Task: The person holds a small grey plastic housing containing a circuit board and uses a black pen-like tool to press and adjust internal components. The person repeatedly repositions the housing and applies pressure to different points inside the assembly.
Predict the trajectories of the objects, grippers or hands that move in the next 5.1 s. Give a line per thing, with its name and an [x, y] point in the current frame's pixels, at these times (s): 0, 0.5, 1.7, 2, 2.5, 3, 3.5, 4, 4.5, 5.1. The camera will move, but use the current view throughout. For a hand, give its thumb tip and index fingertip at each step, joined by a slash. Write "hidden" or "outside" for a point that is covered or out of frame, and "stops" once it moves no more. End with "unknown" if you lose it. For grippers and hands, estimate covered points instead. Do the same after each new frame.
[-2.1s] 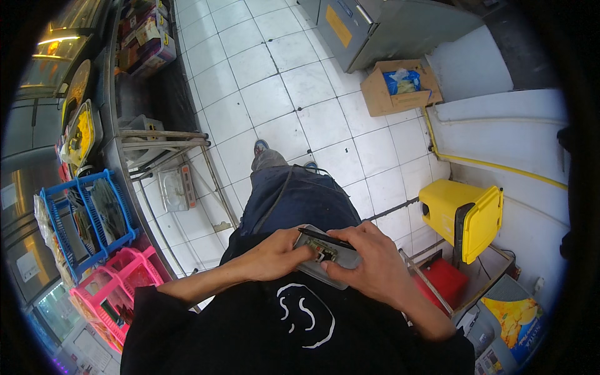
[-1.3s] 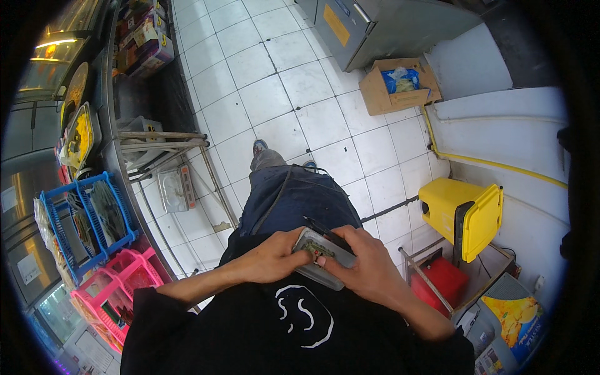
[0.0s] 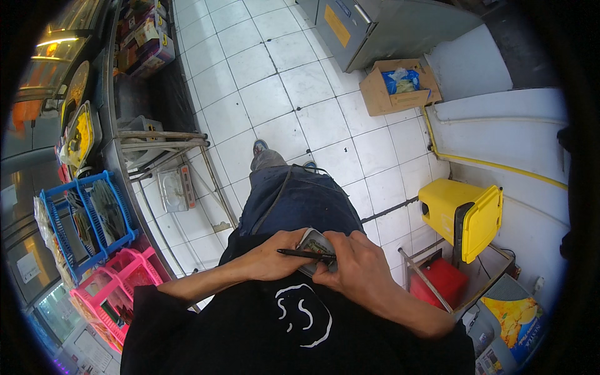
black pen: [307, 254] [314, 243] [326, 229] [326, 232] [314, 252] [332, 233] [328, 232] [326, 232] [311, 248] [318, 243]
right hand: [320, 267]/[329, 238] [321, 266]/[330, 241] [321, 263]/[328, 245] [321, 262]/[327, 239] [322, 263]/[327, 226] [328, 265]/[329, 225] [327, 263]/[333, 224] [329, 264]/[332, 220] [322, 261]/[327, 232] [320, 267]/[321, 232]

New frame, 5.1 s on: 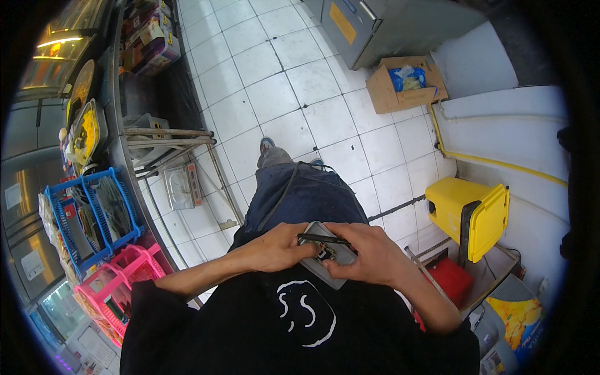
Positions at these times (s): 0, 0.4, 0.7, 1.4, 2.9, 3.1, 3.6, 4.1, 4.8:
black pen: [325, 239] [314, 225] [323, 223] [335, 222] [339, 223] [341, 226] [334, 227] [343, 221] [342, 219]
left hand: [319, 248]/[321, 244] [323, 249]/[319, 247] [328, 249]/[317, 247] [332, 244]/[328, 241] [327, 243]/[323, 238] [329, 245]/[323, 240] [307, 243]/[318, 244] [311, 233]/[319, 238] [315, 248]/[326, 239]
right hand: [327, 264]/[328, 227] [323, 263]/[336, 239] [324, 261]/[341, 244] [333, 258]/[338, 228] [334, 256]/[336, 226] [330, 253]/[335, 237] [323, 257]/[330, 238] [328, 257]/[333, 228] [329, 255]/[334, 221]

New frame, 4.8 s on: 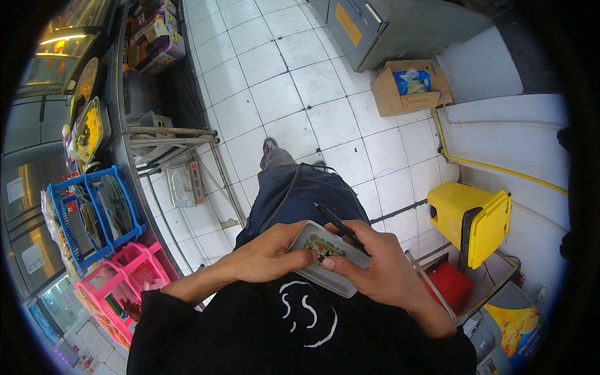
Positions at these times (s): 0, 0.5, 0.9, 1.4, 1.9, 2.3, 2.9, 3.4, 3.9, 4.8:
grey plastic housing with circuit board: [328, 258] [331, 254] [331, 255] [331, 254] [330, 253] [330, 252] [330, 250] [333, 233] [342, 237] [323, 267]
black pen: [340, 227] [357, 223] [354, 221] [351, 218] [354, 219] [350, 215] [343, 215] [403, 182] [428, 176] [418, 258]
left hand: [312, 254]/[324, 245] [312, 244]/[319, 240] [315, 244]/[323, 243] [318, 242]/[324, 242] [314, 256]/[319, 243] [313, 254]/[319, 241] [313, 245]/[320, 241] [309, 216]/[327, 222] [309, 196]/[333, 213] [294, 233]/[332, 220]
right hand: [325, 263]/[333, 228] [333, 260]/[335, 223] [332, 260]/[335, 226] [323, 267]/[336, 225] [325, 264]/[336, 225] [322, 267]/[336, 229] [326, 262]/[336, 226] [376, 228]/[369, 188] [401, 275]/[368, 173] [334, 346]/[346, 233]

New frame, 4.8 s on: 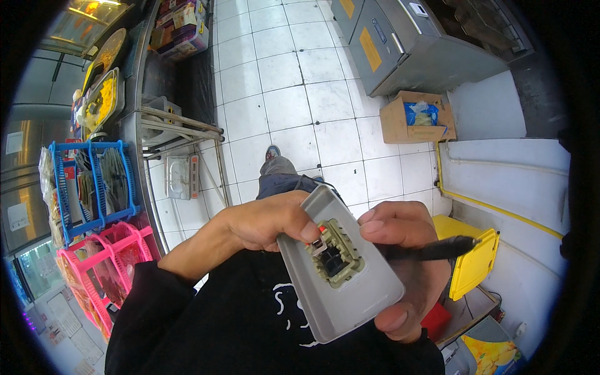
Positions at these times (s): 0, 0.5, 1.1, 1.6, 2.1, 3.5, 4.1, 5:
grey plastic housing with circuit board: [338, 262] [350, 248] [355, 239] [340, 237] [334, 220] [190, 78] [151, 133] [146, 157]
black pen: [431, 250] [435, 222] [396, 225] [396, 256] [422, 215] [195, 73] [130, 120] [123, 131]
left hand: [313, 230]/[342, 226] [323, 220]/[339, 225] [329, 235]/[337, 227] [312, 238]/[322, 222] [309, 212]/[321, 207] [170, 92]/[192, 82] [141, 148]/[151, 138] [134, 169]/[143, 160]
right hand: [355, 330]/[371, 229] [402, 279]/[383, 207] [362, 264]/[387, 203] [406, 269]/[409, 219] [419, 243]/[422, 216] [205, 96]/[208, 94] [139, 128]/[145, 124] [138, 128]/[138, 127]

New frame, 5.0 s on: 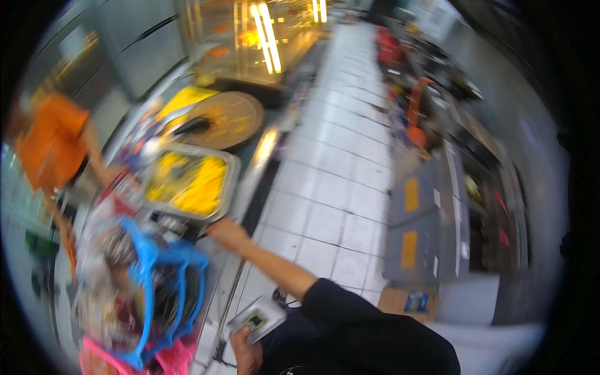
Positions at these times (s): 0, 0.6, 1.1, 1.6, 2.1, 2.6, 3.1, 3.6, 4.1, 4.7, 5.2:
grey plastic housing with circuit board: [257, 320] [297, 287] [405, 248] [428, 209] [420, 162] [424, 141] [425, 146] [424, 150] [424, 147] [425, 141] [425, 140]
black pen: [203, 233] [227, 227] hidden hidden hidden hidden hidden hidden hidden hidden hidden
left hand: [243, 327]/[245, 314] [283, 287]/[282, 279] [395, 249]/[392, 247] [426, 212]/[421, 215] [416, 164]/[413, 172] [417, 144]/[417, 146] [420, 146]/[416, 148] [418, 148]/[416, 153] [417, 147]/[416, 152] [419, 140]/[418, 149] [421, 135]/[418, 148]
right hand: [214, 236]/[214, 234] [352, 267]/[351, 257] [410, 250]/[419, 236] [431, 207]/[432, 194] [425, 158]/[425, 153] [427, 141]/[432, 132] [425, 146]/[433, 140] [424, 148]/[431, 145] [427, 142]/[433, 144] [426, 139]/[429, 136] [427, 138]/[428, 137]

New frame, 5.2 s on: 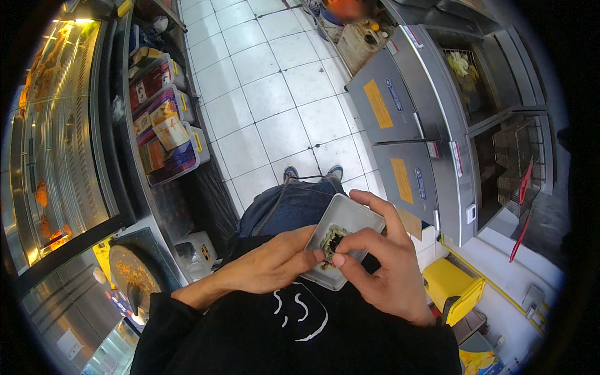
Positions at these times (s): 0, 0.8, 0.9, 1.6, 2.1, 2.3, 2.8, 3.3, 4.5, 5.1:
grey plastic housing with circuit board: [341, 241] [317, 202] [315, 199] [324, 200] [319, 198] [324, 197] [320, 193] [319, 194] [322, 187] [320, 187]
left hand: [323, 249]/[334, 243] [304, 219]/[320, 202] [303, 218]/[319, 200] [313, 222]/[321, 200] [314, 222]/[318, 200] [315, 217]/[317, 199] [312, 213]/[314, 199] [312, 218]/[312, 194] [320, 214]/[316, 189] [314, 204]/[320, 188]
right hand: [340, 263]/[345, 253] [329, 248]/[321, 237] [333, 241]/[328, 224] [328, 256]/[319, 243] [327, 254]/[322, 236] [324, 252]/[320, 233] [323, 246]/[323, 228] [320, 249]/[319, 224] [328, 218]/[345, 215] [353, 224]/[359, 193]

